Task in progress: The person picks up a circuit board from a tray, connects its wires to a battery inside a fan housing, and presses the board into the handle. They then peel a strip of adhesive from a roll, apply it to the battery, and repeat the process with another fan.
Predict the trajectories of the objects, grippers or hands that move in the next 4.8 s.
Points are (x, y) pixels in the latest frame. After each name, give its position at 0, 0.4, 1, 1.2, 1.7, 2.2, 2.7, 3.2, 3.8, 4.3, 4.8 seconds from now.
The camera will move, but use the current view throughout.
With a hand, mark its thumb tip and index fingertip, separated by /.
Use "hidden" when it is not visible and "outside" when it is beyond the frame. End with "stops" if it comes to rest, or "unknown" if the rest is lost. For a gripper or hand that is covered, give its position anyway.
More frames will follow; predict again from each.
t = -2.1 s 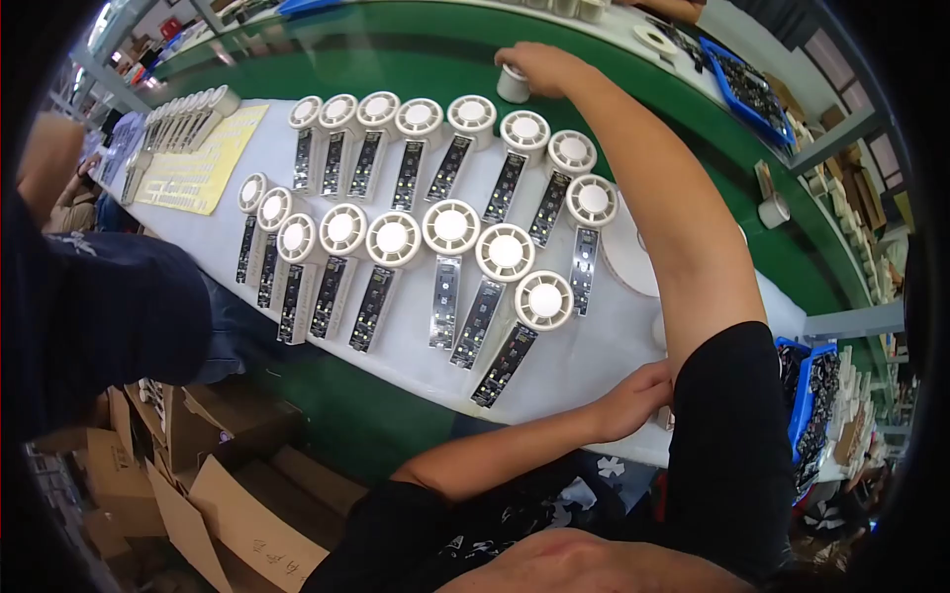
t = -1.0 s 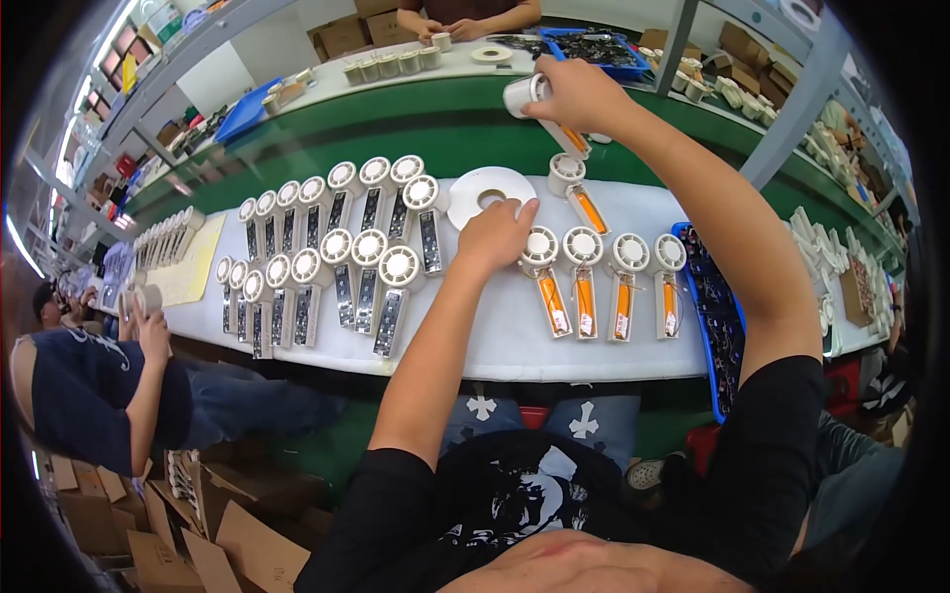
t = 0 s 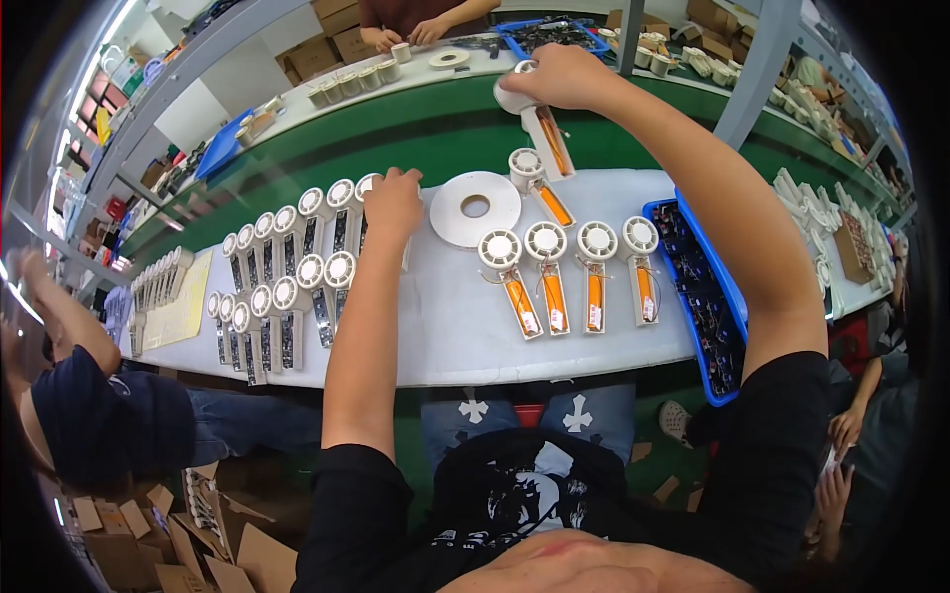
white fan housing with orange battery: (534, 116) (590, 165) (587, 172) (586, 174) stops
white fan housing with orange battery: (524, 114) (524, 114) (497, 116) (499, 116) (604, 131) (618, 192) stops
white fan housing with orange battery: (509, 274) (509, 274) (509, 274) (509, 274) (509, 274) (509, 274) (509, 274) (515, 276) (504, 304) (499, 318) (502, 316)
narrow black circuit board: hidden hidden hidden hidden hidden hidden hidden hidden (787, 272) (750, 251) (444, 330)
left hand: (412, 199)/(417, 179) (674, 300)/(674, 296) (544, 175)/(593, 163) (539, 180)/(582, 163) (680, 274)/(714, 322) (696, 370)/(722, 370) (639, 449)/(672, 425) (527, 283)/(532, 256) (501, 297)/(507, 267) (501, 325)/(498, 294) (443, 327)/(467, 312)
right hand: (505, 90)/(536, 76) (559, 143)/(589, 142) (485, 119)/(505, 110) (501, 121)/(508, 110) (610, 143)/(610, 119) (558, 150)/(575, 119) (675, 211)/(682, 203) (754, 271)/(764, 260) (781, 276)/(790, 257) (749, 271)/(754, 253) (558, 348)/(557, 333)

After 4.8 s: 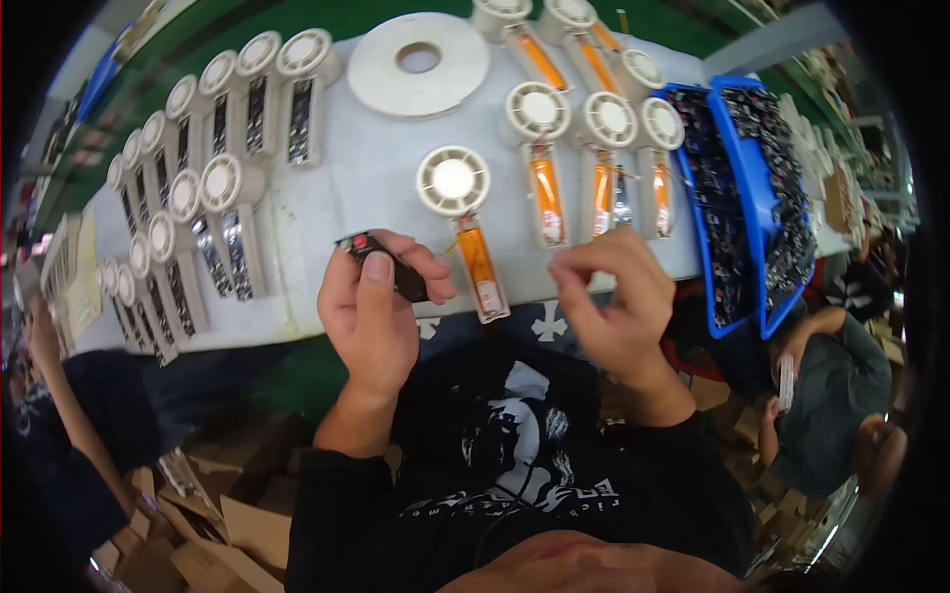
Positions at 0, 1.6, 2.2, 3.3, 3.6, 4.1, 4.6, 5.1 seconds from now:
narrow black circuit board: (383, 264) (430, 277) (433, 279) (425, 289) (429, 286) (462, 273) (435, 271) (421, 271)
left hand: (381, 261)/(416, 230) (421, 259)/(446, 228) (427, 263)/(447, 236) (433, 279)/(449, 263) (440, 287)/(453, 264) (465, 286)/(466, 261) (442, 259)/(459, 239) (425, 258)/(439, 234)
right hand: (555, 275)/(559, 258) (464, 241)/(454, 222) (466, 242)/(458, 223) (462, 265)/(451, 245) (470, 265)/(457, 249) (457, 238)/(454, 218) (468, 236)/(457, 225) (456, 247)/(450, 235)

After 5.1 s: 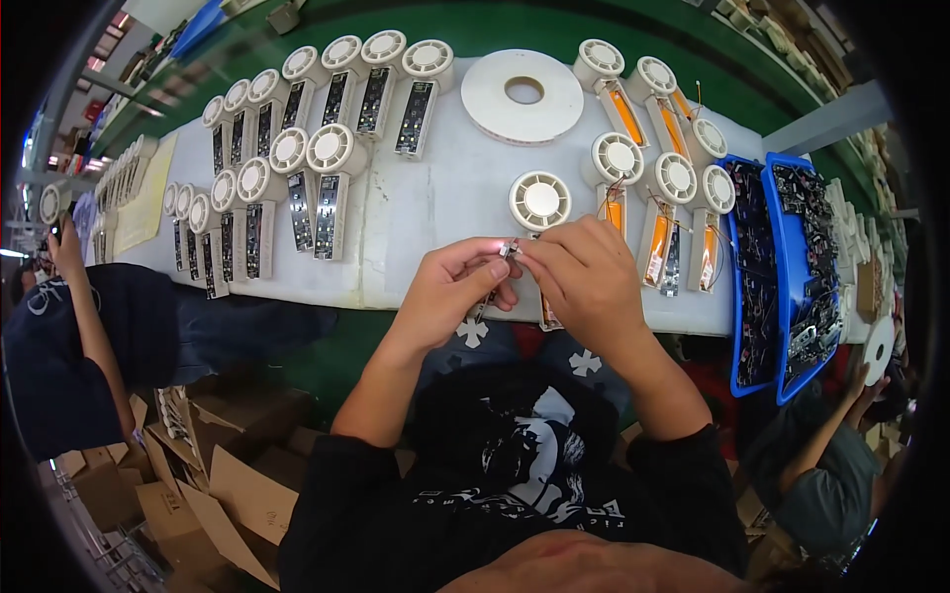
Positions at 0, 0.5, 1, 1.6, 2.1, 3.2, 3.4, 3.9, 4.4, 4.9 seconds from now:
narrow black circuit board: (494, 276) (497, 284) (503, 294) (500, 290) (574, 298) (560, 299) (564, 300) (578, 286) (556, 283) (518, 272)
left hand: (501, 265)/(516, 248) (508, 274)/(521, 260) (511, 290)/(524, 279) (508, 285)/(524, 265) (544, 327)/(563, 262) (545, 245)/(561, 214) (518, 259)/(539, 243) (518, 256)/(541, 234) (544, 261)/(522, 170) (524, 250)/(514, 188)
right hand: (532, 260)/(532, 247) (538, 267)/(531, 247) (536, 275)/(527, 257) (542, 268)/(526, 245) (576, 317)/(583, 276) (547, 315)/(575, 287) (547, 316)/(575, 284) (567, 307)/(584, 268) (551, 321)/(566, 263) (519, 317)/(532, 256)

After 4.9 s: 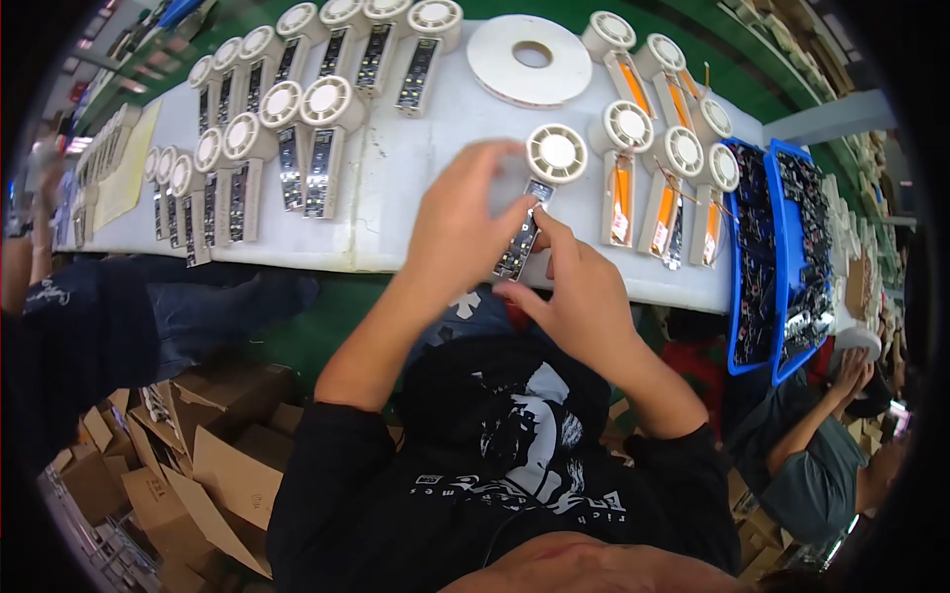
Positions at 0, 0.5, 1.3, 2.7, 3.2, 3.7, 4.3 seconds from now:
white fan housing with orange battery: (540, 193) (469, 191) (359, 152) stops
white fan housing with orange battery: (620, 160) (620, 160) (620, 160) (534, 200) (542, 195) stops
narrow black circuit board: (521, 234) (453, 227) (349, 194) stops
narrow black circuit board: (675, 237) (675, 237) (675, 237) (674, 236) (627, 278) (518, 276) (500, 249)
left hand: (529, 211)/(521, 147) (459, 244)/(454, 213) (364, 199)/(348, 172) (543, 189)/(521, 128) (554, 253)/(547, 204) (528, 272)/(557, 263) (496, 219)/(519, 196)
right hand: (520, 282)/(537, 218) (562, 256)/(554, 250) (592, 273)/(587, 256) (674, 259)/(685, 252) (633, 307)/(636, 305) (551, 209)/(553, 184) (538, 218)/(532, 196)

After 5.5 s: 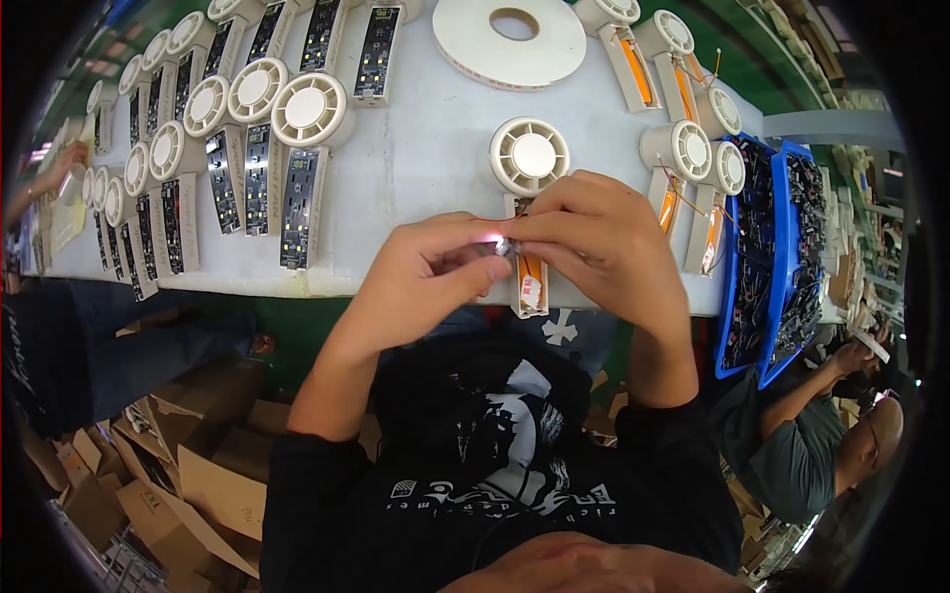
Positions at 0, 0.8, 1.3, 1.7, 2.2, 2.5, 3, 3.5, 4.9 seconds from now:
narrow black circuit board: (482, 259) (431, 267) (416, 266) (414, 262) (418, 287) (436, 307) (570, 304) (575, 266) (529, 252)
left hand: (495, 269)/(510, 238) (487, 242)/(508, 214) (479, 223)/(504, 200) (483, 225)/(505, 200) (495, 244)/(510, 217) (500, 258)/(517, 228) (525, 299)/(568, 240) (526, 206)/(574, 175) (509, 219)/(518, 109)
right hand: (536, 252)/(514, 224) (530, 224)/(526, 199) (523, 231)/(512, 204) (523, 224)/(518, 208) (527, 237)/(521, 218) (528, 250)/(510, 226) (572, 299)/(579, 251) (574, 285)/(576, 255) (537, 270)/(554, 233)

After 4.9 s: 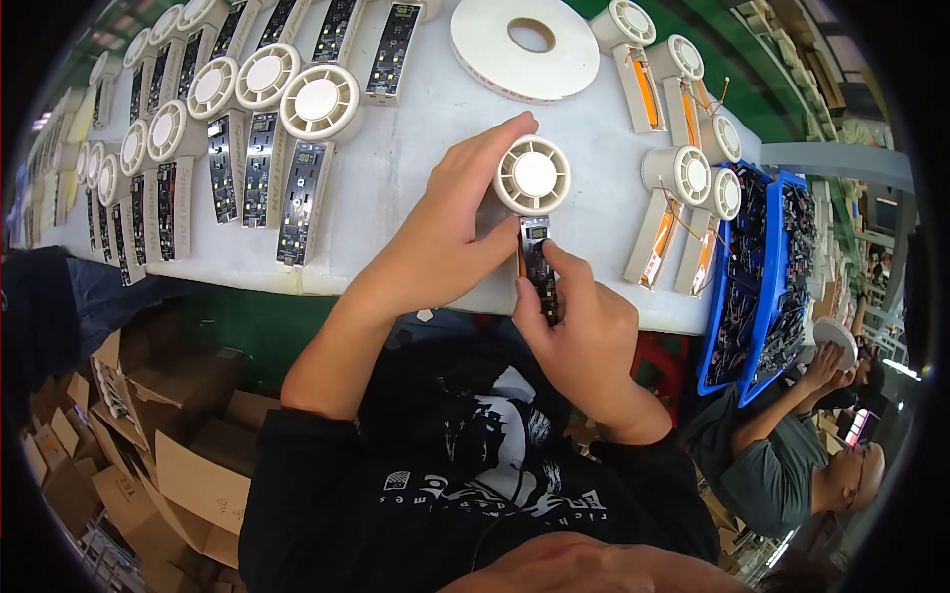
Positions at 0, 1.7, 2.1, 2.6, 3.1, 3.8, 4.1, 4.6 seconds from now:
white fan housing with orange battery: (534, 218) (382, 249) (382, 249) hidden hidden hidden hidden hidden
white fan housing with orange battery: (671, 205) (686, 227) (677, 205) (630, 216) stops
narrow black circuit board: (539, 270) (378, 314) (378, 314) hidden hidden hidden hidden hidden
narrow black circuit board: hidden hidden hidden hidden (789, 321) (801, 329) (806, 338) (815, 340)
left hand: (506, 229)/(525, 121) outside outside/(731, 564) (571, 262)/(595, 248) (570, 264)/(586, 256) (572, 266)/(588, 257) unknown
right hand: (530, 281)/(550, 246) (644, 246)/(673, 207) (642, 248)/(666, 205) (772, 291)/(790, 280) (772, 309)/(787, 316) (796, 313)/(818, 309) (808, 327)/(824, 322) (820, 354)/(830, 346)

